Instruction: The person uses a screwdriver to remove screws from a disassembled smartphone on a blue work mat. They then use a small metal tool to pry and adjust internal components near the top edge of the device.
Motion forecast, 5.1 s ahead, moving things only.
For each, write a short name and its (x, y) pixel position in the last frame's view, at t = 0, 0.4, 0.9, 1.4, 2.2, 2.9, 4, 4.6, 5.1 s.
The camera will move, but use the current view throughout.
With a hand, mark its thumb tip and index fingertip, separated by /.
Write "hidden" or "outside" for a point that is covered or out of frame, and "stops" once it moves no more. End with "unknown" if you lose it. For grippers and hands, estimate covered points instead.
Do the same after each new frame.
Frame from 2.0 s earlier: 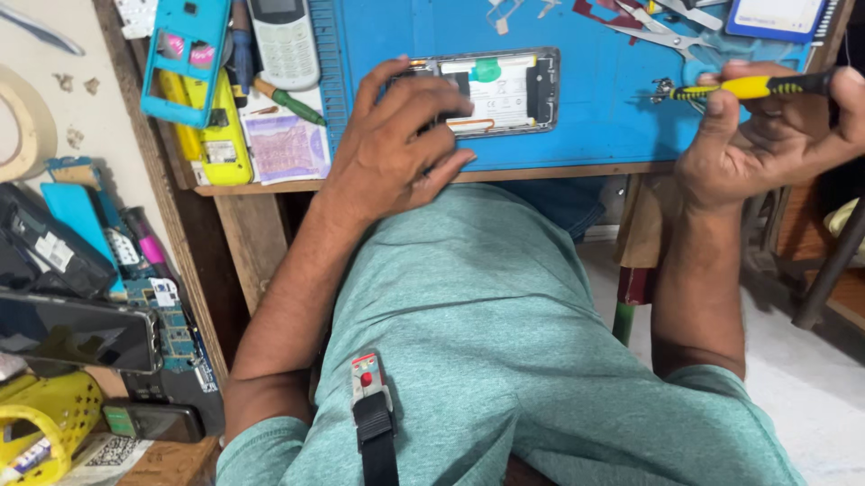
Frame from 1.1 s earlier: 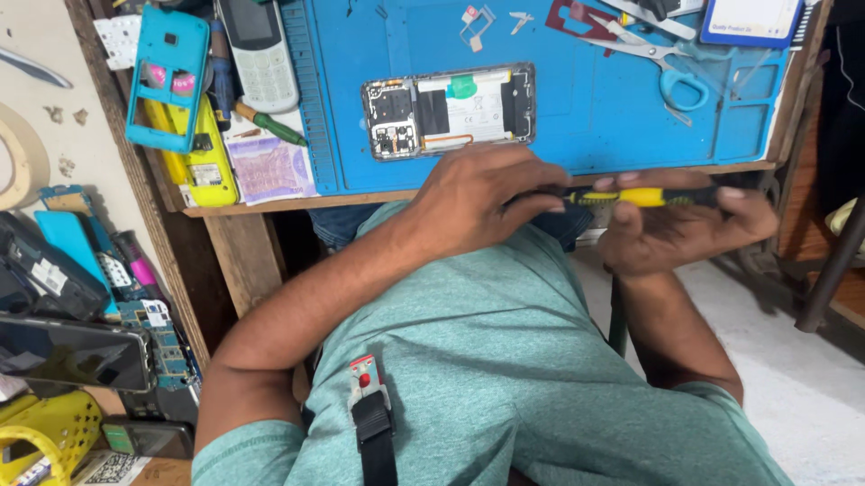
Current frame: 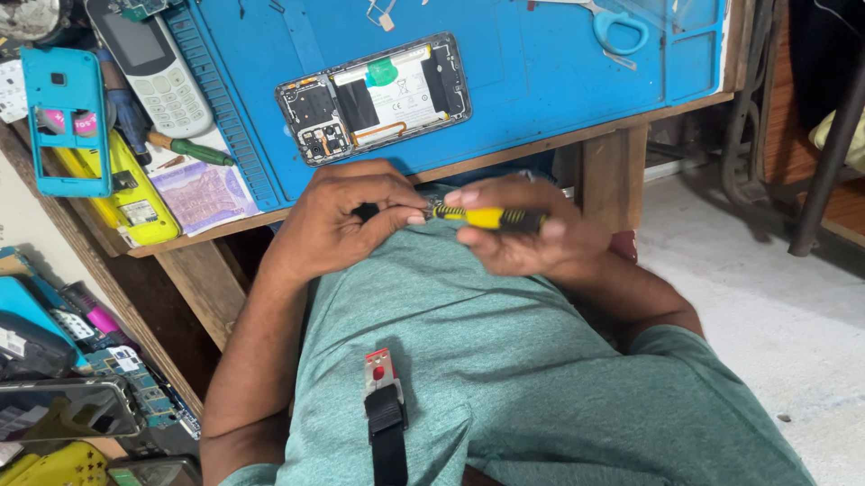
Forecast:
yellow and black screwdriver: (484, 217) (594, 127) (585, 104) (578, 95) (570, 86) (573, 86) (574, 92) (575, 106) (570, 114)
left hand: (423, 216)/(426, 206) (490, 185)/(490, 155) (483, 170)/(485, 139) (478, 156)/(476, 128) (479, 152)/(473, 123) (477, 152)/(468, 135) (491, 166)/(471, 123) (485, 158)/(475, 120) (481, 149)/(474, 121)
right hand: (488, 236)/(513, 196) (567, 140)/(674, 100) (559, 117)/(658, 74) (559, 108)/(653, 64) (555, 100)/(636, 54) (558, 102)/(638, 59) (551, 103)/(641, 68) (546, 108)/(652, 90) (539, 121)/(630, 92)

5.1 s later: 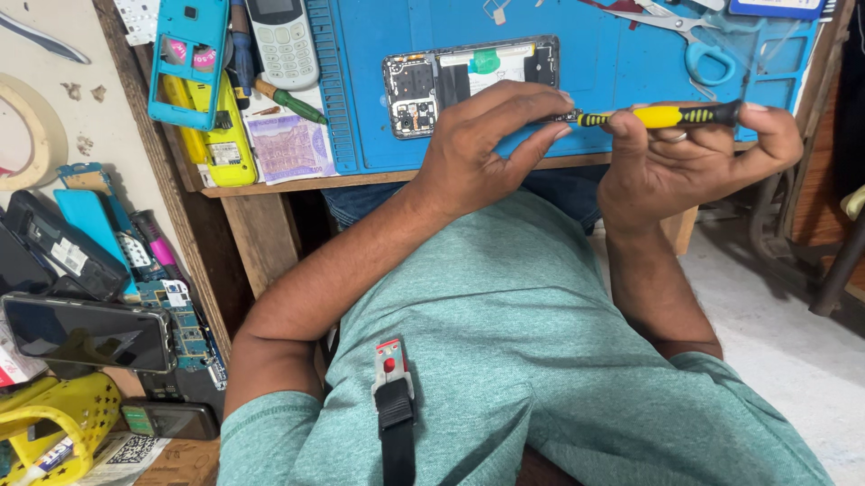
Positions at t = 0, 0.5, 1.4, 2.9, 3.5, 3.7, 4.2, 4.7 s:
yellow and black screwdriver: (655, 117) (636, 130) (649, 121) (730, 73) (691, 109) (696, 90) (741, 7) (720, 65)
left hand: (566, 136)/(567, 108) (561, 134)/(559, 121) (563, 128)/(565, 110) (556, 128)/(558, 104) (547, 115)/(552, 102) (548, 110)/(556, 92) (552, 123)/(560, 87) (549, 113)/(554, 96)
right hand: (622, 121)/(720, 102) (601, 137)/(712, 131) (622, 122)/(743, 115) (691, 73)/(834, 55) (639, 125)/(801, 123) (653, 103)/(830, 90) (730, 26)/outside (685, 71)/(850, 53)

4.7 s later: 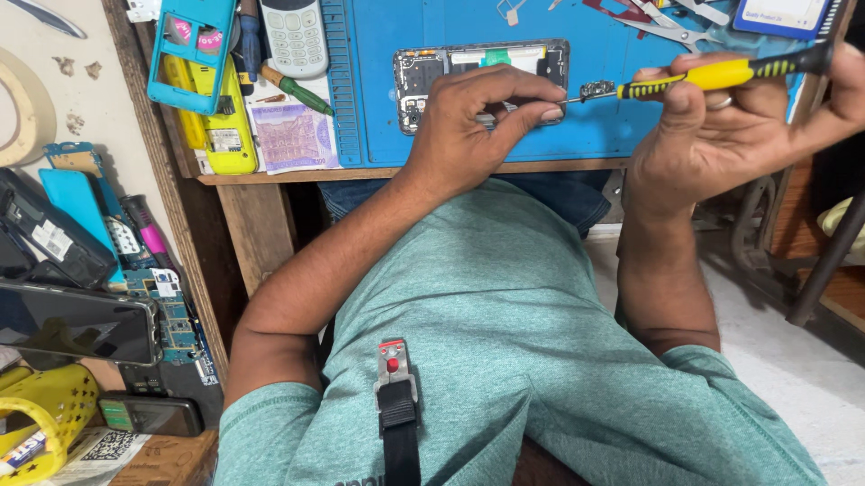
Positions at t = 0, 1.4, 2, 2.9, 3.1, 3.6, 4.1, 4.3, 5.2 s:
yellow and black screwdriver: (716, 76) (701, 124) (697, 121) (693, 93) (678, 87) (685, 84) (656, 89) (642, 87) (597, 90)
left hand: (552, 114)/(557, 98) (545, 116)/(551, 102) (548, 117)/(554, 104) (428, 155)/(404, 42) (424, 154)/(401, 47) (416, 156)/(373, 65) (420, 149)/(390, 66) stops
right hand: (684, 79)/(836, 69) (654, 130)/(806, 138) (651, 127)/(800, 137) (653, 99)/(712, 77) (646, 95)/(746, 88) (649, 85)/(680, 73) (631, 96)/(742, 95) (618, 97)/(721, 93) (584, 116)/(665, 76)

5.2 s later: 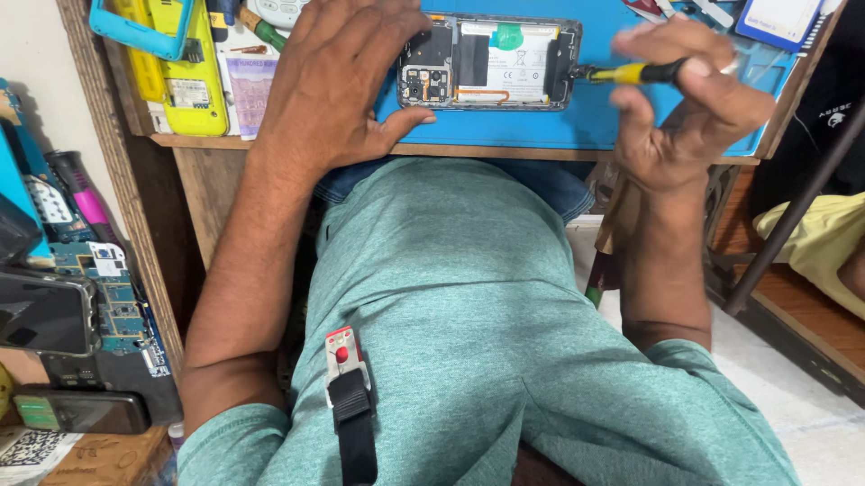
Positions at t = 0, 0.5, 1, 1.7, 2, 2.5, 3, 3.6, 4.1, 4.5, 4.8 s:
yellow and black screwdriver: (629, 73) (643, 69) (646, 70) (640, 61) (638, 64) (640, 63) (649, 66) (781, 58) (762, 64) (708, 54) (714, 50)
left hand: (427, 123)/(412, 28) (543, 136)/(587, 46) (547, 127)/(563, 56) (534, 127)/(559, 57) (532, 125)/(560, 57) (533, 127)/(560, 54) (534, 127)/(559, 54) (536, 118)/(570, 74) (566, 134)/(564, 95) (607, 103)/(605, 75) (623, 107)/(625, 48)
right hand: (608, 100)/(706, 64) (614, 92)/(742, 50) (618, 77)/(745, 36) (615, 76)/(733, 31) (604, 89)/(722, 31) (601, 83)/(728, 33) (609, 86)/(726, 44) (749, 62)/(840, 66) (748, 69)/outside (712, 65)/(792, 31) (716, 63)/(802, 28)

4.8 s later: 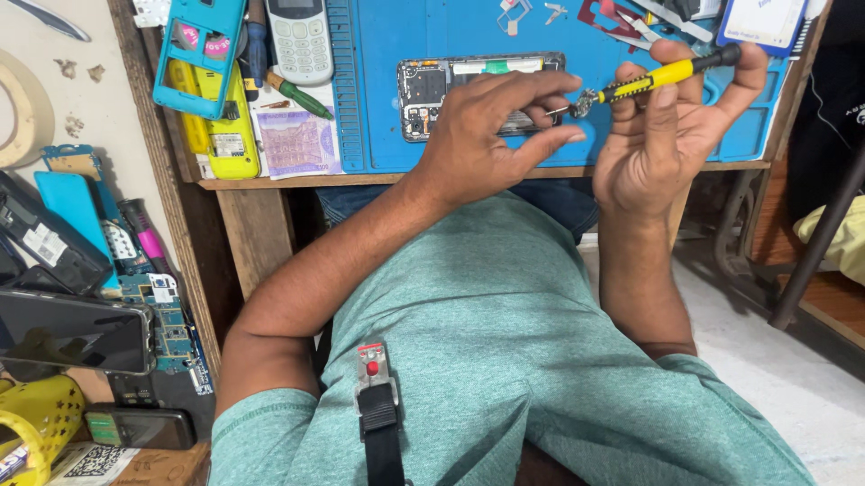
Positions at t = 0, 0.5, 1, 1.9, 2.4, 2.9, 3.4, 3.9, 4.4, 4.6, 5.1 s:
yellow and black screwdriver: (669, 74) (661, 66) (664, 62) (662, 61) (667, 71) (679, 73) (676, 86) (666, 100) (671, 102) (716, 100) (675, 80)
left hand: (575, 136)/(568, 87) (564, 102)/(571, 65) (572, 78)/(577, 49) (580, 115)/(578, 79) (575, 123)/(576, 82) (570, 120)/(572, 82) (573, 119)/(575, 84) (569, 121)/(566, 97) (561, 117)/(560, 101) (543, 110)/(548, 94) (509, 83)/(520, 67)
right hand: (668, 87)/(750, 47) (641, 78)/(758, 42) (628, 80)/(750, 71) (661, 69)/(727, 41) (668, 75)/(728, 50) (656, 84)/(751, 53) (647, 85)/(767, 84) (635, 101)/(757, 112) (638, 103)/(762, 115) (681, 99)/(818, 125) (649, 78)/(778, 92)

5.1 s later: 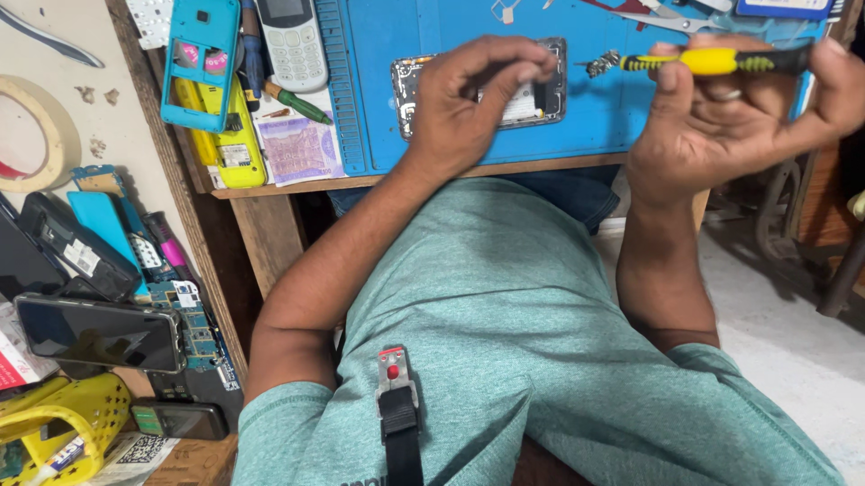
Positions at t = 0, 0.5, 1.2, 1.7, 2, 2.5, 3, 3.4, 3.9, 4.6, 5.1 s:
yellow and black screwdriver: (707, 62) (635, 75) (566, 124) (639, 113) (575, 107) (596, 86) (698, 50) (699, 50) (699, 60) (673, 111) (631, 121)
left hand: (528, 73)/(540, 56) (438, 55)/(446, 39) (415, 70)/(422, 52) (443, 97)/(467, 94) (447, 99)/(470, 95) (449, 83)/(473, 73) (404, 146)/(367, 76) (419, 157)/(388, 75) (421, 154)/(392, 80) (414, 157)/(398, 77) (417, 159)/(400, 76)
right hand: (678, 61)/(823, 73) (618, 74)/(671, 68) (553, 128)/(590, 126) (612, 125)/(735, 101) (552, 123)/(667, 114) (571, 100)/(700, 75) (708, 64)/(697, 34) (710, 60)/(695, 34) (704, 69)/(689, 41) (665, 114)/(763, 117) (615, 139)/(701, 124)

